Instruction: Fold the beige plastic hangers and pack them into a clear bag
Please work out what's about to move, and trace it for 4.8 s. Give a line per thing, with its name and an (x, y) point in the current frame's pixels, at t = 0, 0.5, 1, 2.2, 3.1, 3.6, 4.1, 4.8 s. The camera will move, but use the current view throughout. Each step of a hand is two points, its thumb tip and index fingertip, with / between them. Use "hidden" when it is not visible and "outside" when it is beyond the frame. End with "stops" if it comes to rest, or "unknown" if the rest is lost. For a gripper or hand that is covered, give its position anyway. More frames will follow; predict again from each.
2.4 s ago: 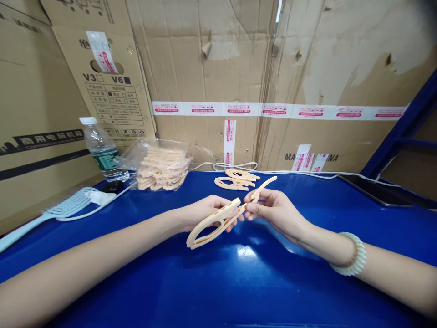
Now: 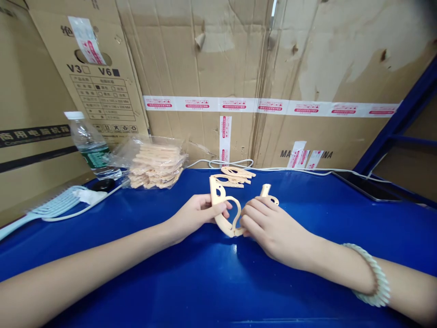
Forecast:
beige folding hanger body: (218, 211) (212, 206) (214, 209) (225, 215) (218, 233) (204, 225) (213, 223) (215, 215)
beige curved hanger arm: (258, 208) (275, 197) (255, 200) (259, 197) stops
beige hanger end piece: hidden hidden hidden (234, 204) (267, 247) (266, 192) (275, 197) (277, 199)
beige hanger hook: (234, 206) (230, 197) (230, 202) (255, 250) (224, 245) (211, 242) (228, 211) (230, 203)
left hand: (230, 205)/(230, 207) (221, 189)/(217, 204) (221, 193)/(220, 206) (233, 216)/(236, 205) (229, 226)/(231, 225) (225, 207)/(226, 214) (215, 190)/(214, 201) (210, 190)/(210, 197)
right hand: (243, 225)/(247, 231) (249, 219)/(254, 229) (257, 212)/(256, 220) (249, 220)/(237, 208) (235, 227)/(247, 243) (259, 198)/(257, 202) (271, 198)/(271, 204) (288, 198)/(287, 204)

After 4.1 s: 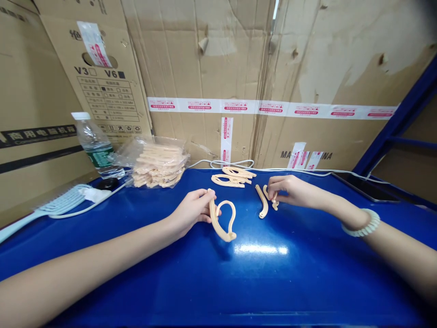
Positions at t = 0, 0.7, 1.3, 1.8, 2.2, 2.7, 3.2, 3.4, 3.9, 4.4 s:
beige folding hanger body: (215, 221) (217, 213) (224, 220) (229, 222) (218, 230) (220, 225) (216, 210) (222, 205) (221, 205) (218, 202)
beige hanger hook: (229, 210) (232, 202) (235, 206) (252, 212) (253, 214) (251, 224) (245, 200) (244, 201) (244, 197) (234, 199)
left hand: (217, 189)/(216, 199) (212, 189)/(212, 195) (218, 191)/(217, 198) (239, 234)/(237, 234) (234, 238)/(230, 246) (228, 237)/(232, 246) (227, 221)/(233, 228) (225, 217)/(231, 222) (226, 220)/(228, 223) (224, 216)/(224, 217)
right hand: (271, 197)/(272, 203) (288, 198)/(287, 203) (244, 238)/(236, 230) (243, 244)/(248, 238) (239, 249)/(247, 243) (236, 249)/(239, 250) (247, 212)/(242, 214) (248, 208)/(243, 207) (250, 215)/(246, 216) (259, 213)/(258, 209)

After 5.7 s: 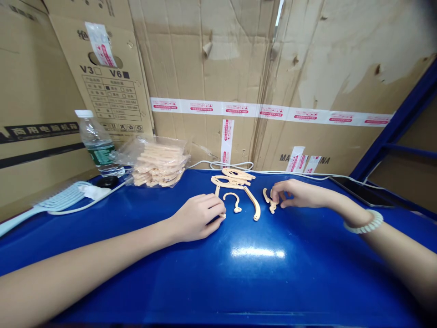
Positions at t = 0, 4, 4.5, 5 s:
right hand: (280, 207)/(275, 206) (263, 183)/(251, 182) (243, 175)/(246, 174) (245, 163)/(246, 163)

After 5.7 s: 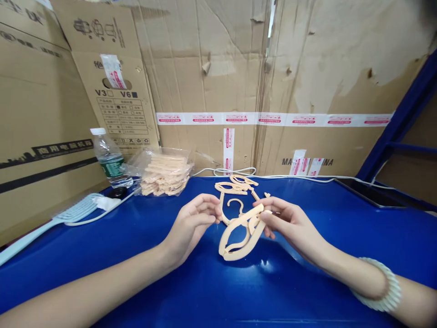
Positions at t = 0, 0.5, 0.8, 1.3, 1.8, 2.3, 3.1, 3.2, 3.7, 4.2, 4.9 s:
beige folding hanger body: (242, 235) (237, 240) (236, 241) (234, 251) (217, 229) (222, 233) (226, 270) (224, 272) (220, 281) (213, 255) (224, 246)
beige hanger end piece: hidden hidden hidden hidden (260, 236) (268, 200) (285, 232) (285, 233) (285, 246) (284, 184) (285, 210)
beige curved hanger arm: (247, 249) (244, 254) (242, 256) (242, 267) (240, 252) (235, 250) hidden hidden hidden hidden (236, 254)
beige hanger hook: (242, 237) (240, 243) (239, 245) (237, 256) (225, 227) hidden hidden hidden hidden hidden hidden
left hand: (218, 220)/(219, 205) (211, 247)/(212, 221) (224, 244)/(217, 224) (232, 230)/(234, 224) (223, 211)/(224, 214) (228, 223)/(225, 223) (246, 245)/(252, 253) (246, 245)/(251, 256) (245, 244)/(238, 268) (239, 225)/(240, 235) (234, 219)/(236, 215)
right hand: (257, 213)/(254, 209) (256, 217)/(250, 212) (254, 218)/(248, 212) (251, 225)/(243, 217) (250, 239)/(250, 241) (259, 223)/(270, 221) (256, 241)/(263, 240) (256, 243)/(259, 244) (260, 247)/(251, 256) (279, 202)/(280, 200) (275, 197)/(273, 195)

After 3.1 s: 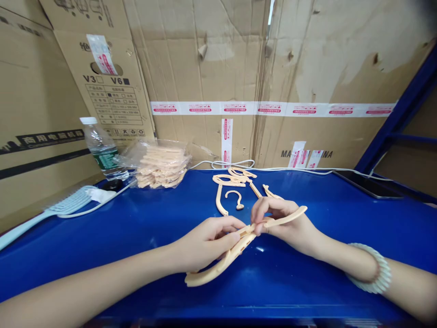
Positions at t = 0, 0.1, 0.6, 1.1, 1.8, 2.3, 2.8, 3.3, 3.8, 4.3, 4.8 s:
beige folding hanger body: (222, 258) (220, 260) (216, 269) (209, 245) (220, 235) (229, 233) (226, 221) (224, 222) (225, 224) (223, 220) (223, 219)
beige hanger end piece: (283, 219) (284, 220) (284, 234) (283, 173) (283, 200) stops
beige curved hanger arm: hidden hidden hidden hidden (233, 242) (244, 248) (261, 212) (268, 216) (261, 190) (258, 198) (261, 197)
left hand: (244, 234)/(250, 242) (243, 234)/(248, 245) (242, 233)/(235, 256) (236, 214)/(237, 225) (231, 209)/(234, 205) (222, 192)/(235, 200) (240, 216)/(240, 213) (234, 212)/(236, 214) (236, 213)/(236, 213) (234, 211)/(235, 211) (234, 210)/(236, 210)
right hand: (253, 229)/(261, 229) (253, 232)/(256, 232) (258, 236)/(248, 244) (277, 191)/(279, 190) (273, 187)/(271, 186) (246, 247)/(242, 249) (255, 230)/(253, 240) (260, 237)/(255, 244) (268, 198)/(260, 204) (259, 208)/(253, 208) (259, 211)/(254, 208)

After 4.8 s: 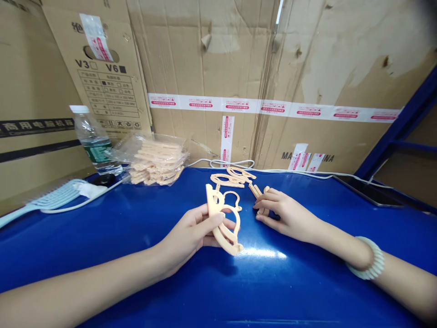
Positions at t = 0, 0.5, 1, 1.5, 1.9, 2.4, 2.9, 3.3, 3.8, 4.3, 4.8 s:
beige folding hanger body: (220, 223) (220, 226) (222, 218) (221, 237) (221, 242) (213, 239) (203, 234) (214, 226) (222, 234) (226, 234) (220, 243)
beige hanger end piece: hidden hidden (247, 226) (268, 251) (274, 261) (257, 244) (290, 185) (290, 201) hidden hidden hidden
beige hanger hook: (235, 218) (238, 218) (242, 251) (231, 256) (223, 260) (213, 265) (223, 239) (232, 213) (237, 217) (253, 221) (252, 238)
left hand: (232, 214)/(234, 213) (234, 220)/(231, 219) (228, 219)/(234, 212) (223, 229)/(238, 223) (228, 233)/(229, 229) (231, 225)/(224, 236) (222, 204)/(220, 212) (218, 197)/(213, 205) (228, 207)/(216, 211) (237, 247)/(239, 239) (226, 255)/(228, 264)
right hand: (257, 215)/(253, 211) (254, 255)/(236, 250) (260, 220)/(248, 207) (246, 229)/(238, 232) (241, 237)/(251, 255) (250, 241)/(259, 260) (285, 185)/(277, 187) (289, 198)/(277, 206) (255, 251)/(238, 237) (250, 252)/(245, 248) (241, 276)/(242, 270)

